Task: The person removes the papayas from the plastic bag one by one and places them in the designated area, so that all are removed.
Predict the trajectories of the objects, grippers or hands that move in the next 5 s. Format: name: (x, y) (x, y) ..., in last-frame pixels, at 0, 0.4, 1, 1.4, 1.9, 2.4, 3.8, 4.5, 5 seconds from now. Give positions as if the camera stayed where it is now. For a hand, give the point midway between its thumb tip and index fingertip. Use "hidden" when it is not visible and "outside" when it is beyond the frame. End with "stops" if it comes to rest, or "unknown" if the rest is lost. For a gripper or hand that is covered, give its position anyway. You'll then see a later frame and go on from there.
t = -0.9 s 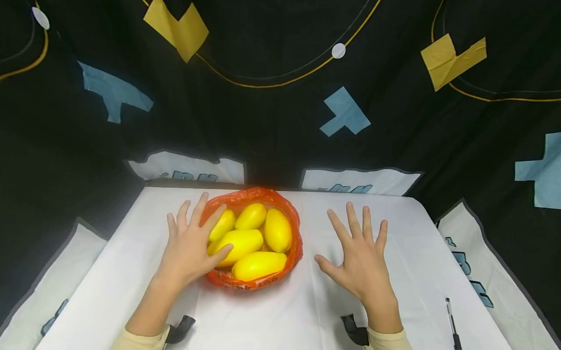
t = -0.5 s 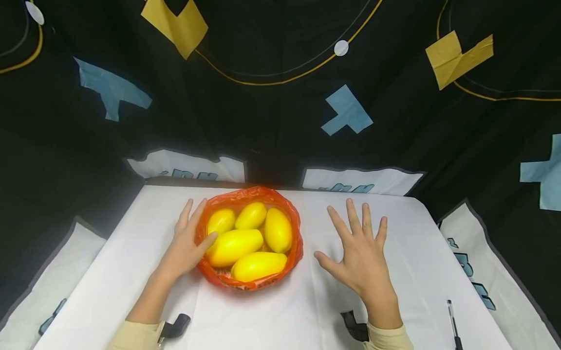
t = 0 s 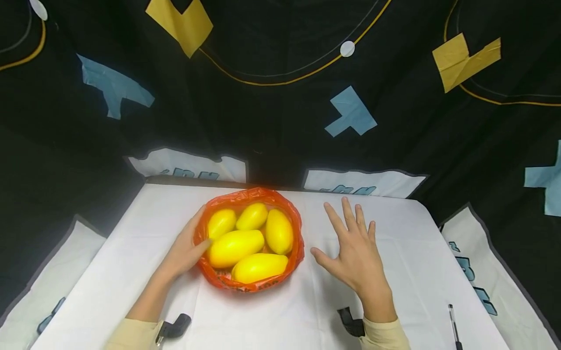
right hand: (312, 227) (303, 217) (274, 200) (254, 203) (240, 204) (241, 206) (235, 218) (238, 225) (241, 228)

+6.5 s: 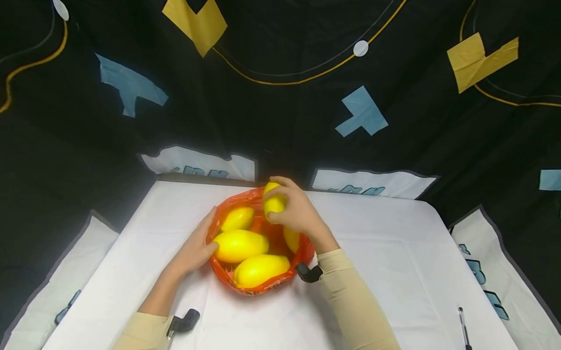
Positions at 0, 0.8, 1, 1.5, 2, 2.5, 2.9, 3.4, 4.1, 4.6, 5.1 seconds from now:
small yellow papaya: (274, 201) (310, 192) (321, 193) (334, 210) (341, 228) stops
right hand: (260, 207) (295, 199) (305, 201) (320, 217) (329, 233) (328, 234) (331, 215) (323, 194) (293, 186) (262, 194) (241, 205)

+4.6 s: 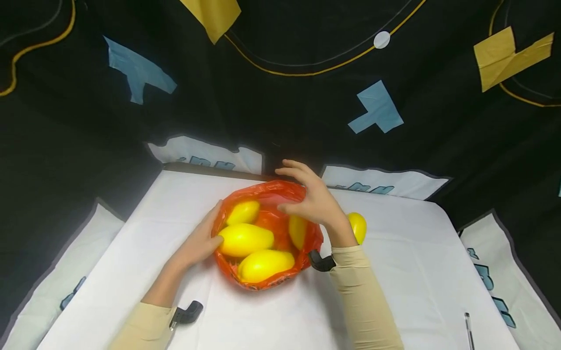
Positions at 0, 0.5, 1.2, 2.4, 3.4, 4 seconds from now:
large yellow papaya: (245, 239) (245, 239) (245, 240) (246, 238) (259, 213) (298, 192)
right hand: (270, 189) (248, 199) (235, 226) (239, 237) (256, 216) (295, 196)

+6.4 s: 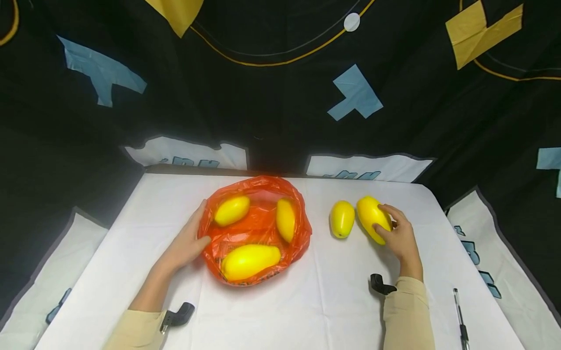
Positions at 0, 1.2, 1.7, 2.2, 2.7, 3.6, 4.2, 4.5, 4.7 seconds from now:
right hand: (369, 214) (368, 199) (353, 185) (326, 173) (294, 171) (250, 182) (235, 191) (230, 199) (228, 202)

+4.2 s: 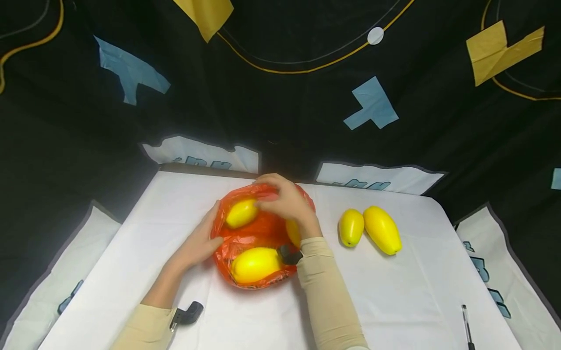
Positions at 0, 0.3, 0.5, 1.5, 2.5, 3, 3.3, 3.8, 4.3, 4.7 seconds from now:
small yellow papaya: (242, 213) (242, 213) (243, 213) (245, 217) (253, 214) (254, 206) (258, 197) (273, 188) (298, 181) (319, 182)
right hand: (249, 193) (243, 201) (241, 204) (231, 218) (243, 221) (244, 214) (248, 206) (262, 197) (287, 189) (307, 188)

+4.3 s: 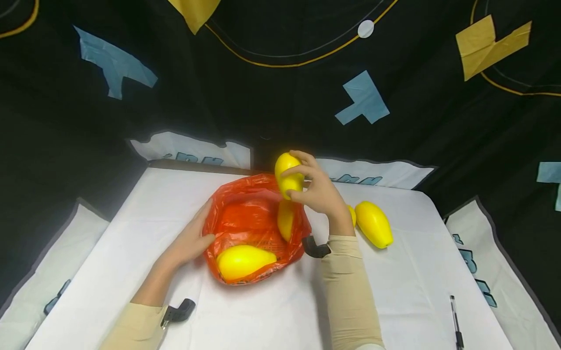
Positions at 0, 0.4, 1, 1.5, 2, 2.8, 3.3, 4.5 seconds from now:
small yellow papaya: (289, 176) (311, 177) (335, 178) (352, 181) (363, 187) (384, 195) (402, 208) (404, 237)
right hand: (278, 185) (298, 184) (323, 184) (339, 186) (350, 191) (371, 198) (389, 211) (392, 237)

